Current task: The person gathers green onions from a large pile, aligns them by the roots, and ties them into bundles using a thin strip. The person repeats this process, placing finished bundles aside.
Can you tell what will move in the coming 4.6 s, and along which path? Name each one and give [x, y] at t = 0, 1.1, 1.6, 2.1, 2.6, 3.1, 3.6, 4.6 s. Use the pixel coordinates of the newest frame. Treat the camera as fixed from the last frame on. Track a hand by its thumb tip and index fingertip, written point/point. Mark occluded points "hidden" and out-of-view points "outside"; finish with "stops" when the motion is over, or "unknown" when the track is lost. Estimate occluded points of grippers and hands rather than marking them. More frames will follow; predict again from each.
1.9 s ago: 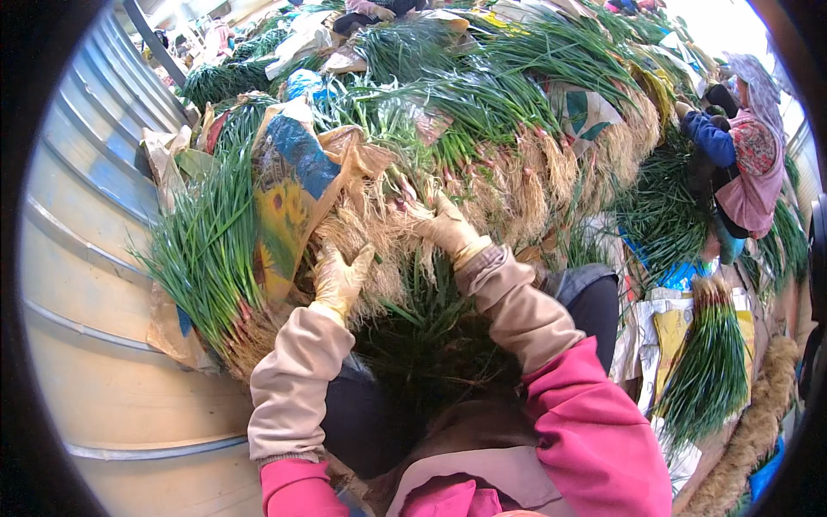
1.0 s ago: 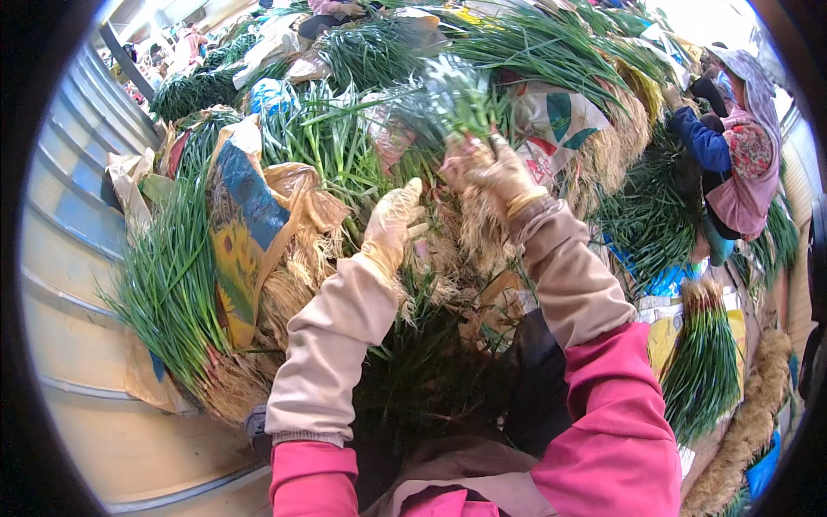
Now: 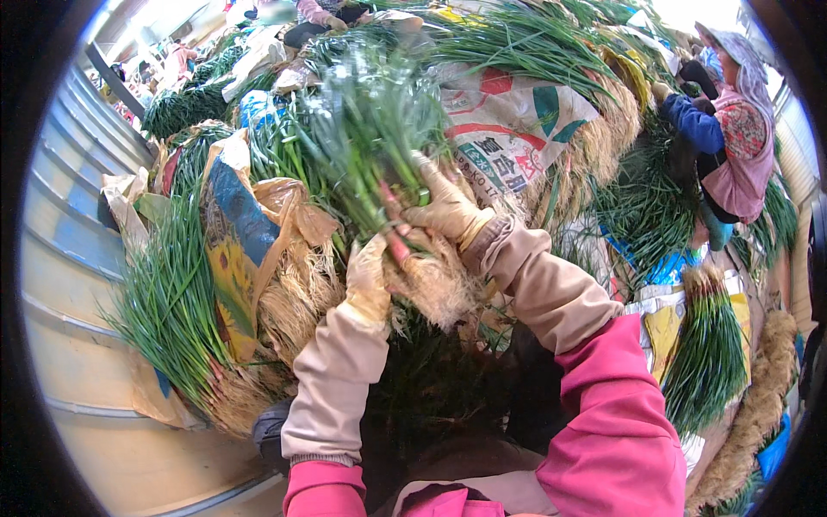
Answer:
loose armful of green onions: [385, 174] [400, 190] stops
aligned bunch of green onions: hidden hidden hidden hidden hidden [399, 179] [384, 285] [373, 327]
left hand: [386, 224]/[390, 220] [481, 347]/[471, 348] [474, 348]/[480, 325] [490, 348]/[485, 323] [468, 352]/[470, 344] [420, 335]/[419, 329] [396, 339]/[412, 338] [375, 367]/[394, 376]
right hand: [406, 212]/[411, 153] [506, 169]/[498, 166] [568, 189]/[540, 191] [498, 279]/[459, 275] [444, 346]/[418, 288] [427, 223]/[435, 216] [423, 349]/[422, 343] [418, 290]/[402, 305]

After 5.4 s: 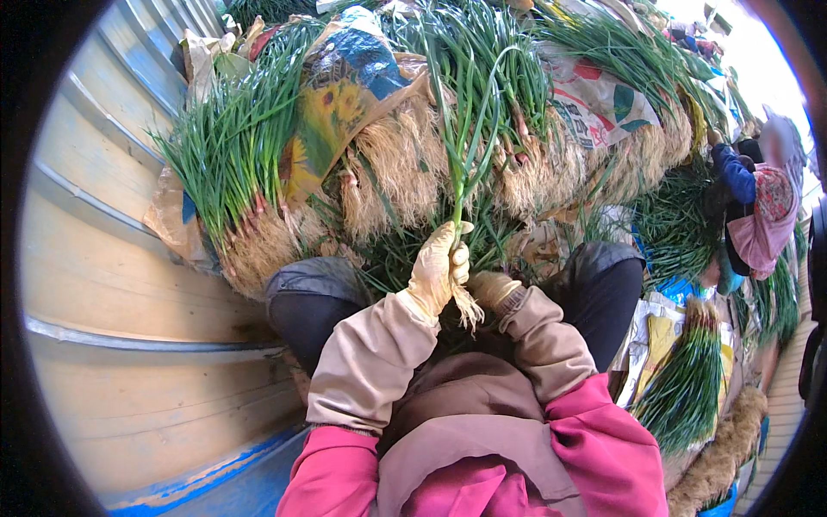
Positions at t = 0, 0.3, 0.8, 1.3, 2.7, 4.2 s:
aligned bunch of green onions: [459, 187] [463, 180] [475, 189] [460, 191] [447, 168] [457, 193]
left hand: [450, 224]/[469, 229] [456, 228]/[470, 234] [464, 226]/[477, 234] [454, 219]/[468, 228] [466, 203]/[478, 196] [457, 231]/[474, 211]
right hand: [462, 281]/[460, 272] [469, 200]/[465, 201] [471, 197]/[462, 196] [470, 219]/[467, 193] [521, 162]/[520, 158] [470, 242]/[472, 233]

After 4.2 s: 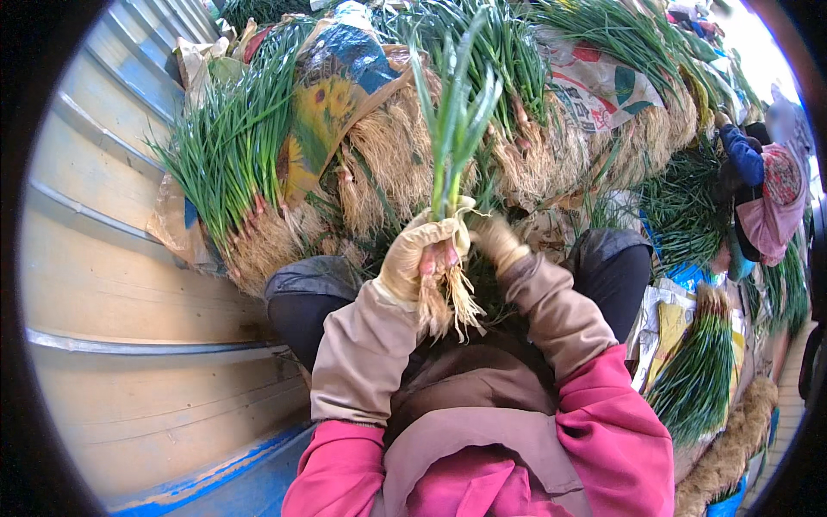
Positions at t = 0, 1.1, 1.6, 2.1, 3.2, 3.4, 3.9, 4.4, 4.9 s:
aligned bunch of green onions: [445, 187] [443, 178] [440, 185] [439, 181] [426, 192] [428, 190] [407, 176] [419, 165] [436, 182]
left hand: [446, 226]/[463, 205] [462, 210]/[467, 208] [464, 222]/[466, 231] [449, 228]/[468, 231] [447, 225]/[461, 225] [447, 224]/[460, 228] [428, 209]/[440, 203] [455, 203]/[457, 193] [463, 218]/[466, 221]
right hand: [468, 234]/[471, 225] [481, 221]/[480, 220] [487, 169]/[482, 167] [475, 187]/[449, 189] [466, 269]/[455, 262] [469, 203]/[465, 200] [508, 165]/[504, 157] [490, 156]/[491, 155] [470, 201]/[465, 197]

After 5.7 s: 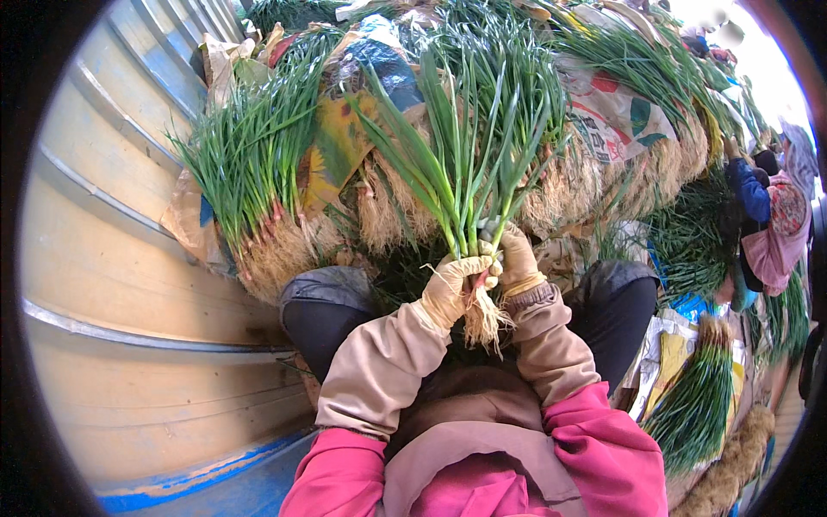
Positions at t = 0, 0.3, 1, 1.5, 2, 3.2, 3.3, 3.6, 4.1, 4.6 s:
aligned bunch of green onions: [463, 217] [481, 219] [434, 203] [450, 208] [453, 213] [453, 202] [453, 203] [458, 205] stops
left hand: [482, 258]/[490, 250] [490, 259]/[501, 243] [471, 231]/[478, 227] [480, 242]/[484, 246] [484, 256]/[480, 255] [487, 247]/[485, 236] [489, 247]/[486, 235] [489, 244]/[490, 240] [489, 253]/[486, 251] [487, 254]/[482, 248]
right hand: [495, 222]/[483, 221] [489, 250]/[489, 237] [542, 157]/[538, 163] [498, 270]/[491, 264] [495, 221]/[497, 221] [527, 184]/[533, 183] [528, 184]/[534, 184] [498, 255]/[500, 255] [500, 224]/[491, 217] [508, 185]/[500, 188]

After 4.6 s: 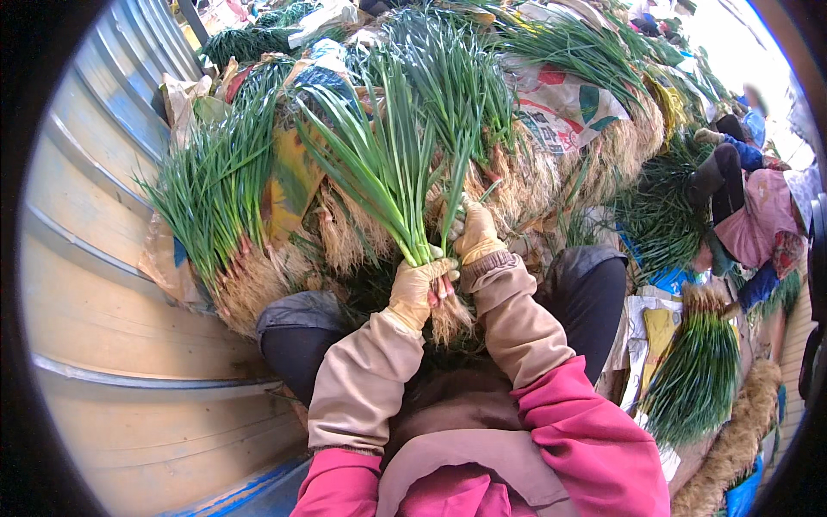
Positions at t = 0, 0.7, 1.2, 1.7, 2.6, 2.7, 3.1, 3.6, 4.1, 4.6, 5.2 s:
aligned bunch of green onions: [413, 222] [395, 229] [366, 246] [364, 187] [382, 200] [390, 201] [403, 201] [395, 212] [404, 215] stops
left hand: [447, 261]/[441, 256] [410, 266]/[426, 249] [370, 273]/[394, 259] [388, 202]/[396, 197] [414, 213]/[430, 212] [423, 210]/[438, 212] [430, 225]/[446, 223] [420, 239]/[430, 241] [435, 246]/[439, 253] [432, 249]/[437, 252] [430, 254]/[432, 260]
right hand: [461, 192]/[453, 195] [453, 203]/[452, 196] [475, 196]/[473, 194] [483, 160]/[478, 162] [487, 165]/[487, 167] [488, 194]/[490, 191] [453, 255]/[454, 246] [453, 234]/[449, 234] [432, 210]/[434, 199] [485, 146]/[483, 152] [423, 242]/[418, 239]

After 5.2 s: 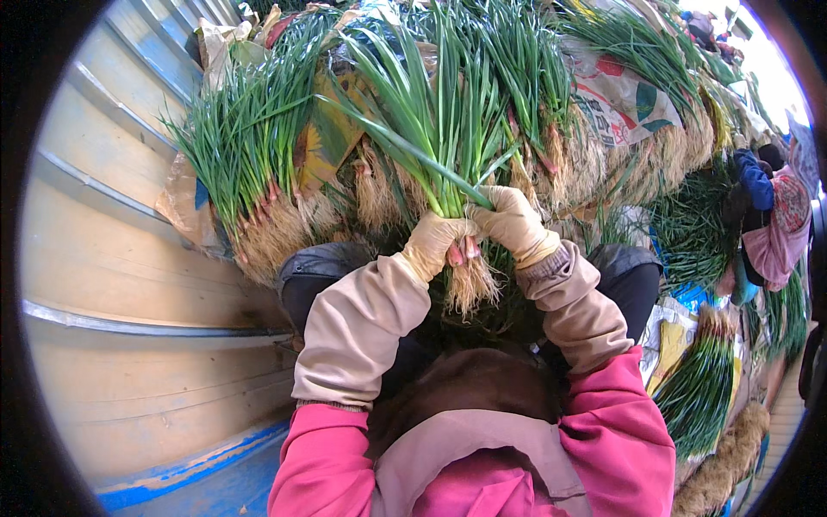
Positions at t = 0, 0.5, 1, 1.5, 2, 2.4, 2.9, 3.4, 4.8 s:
aligned bunch of green onions: [450, 178] [444, 172] [424, 177] [435, 174] [441, 180] [439, 176] [444, 178] [451, 183] [460, 192]
left hand: [473, 224]/[474, 230] [469, 211]/[470, 224] [446, 206]/[462, 194] [463, 200]/[474, 187] [464, 209]/[476, 202] [458, 209]/[478, 201] [468, 207]/[479, 198] [473, 217]/[483, 210] [485, 231]/[487, 223]
right hand: [467, 210]/[462, 207] [474, 183]/[472, 184] [494, 247]/[494, 239] [553, 166]/[547, 162] [510, 230]/[511, 229] [548, 165]/[551, 152] [535, 170]/[532, 170] [501, 208]/[504, 213] [516, 170]/[513, 175]

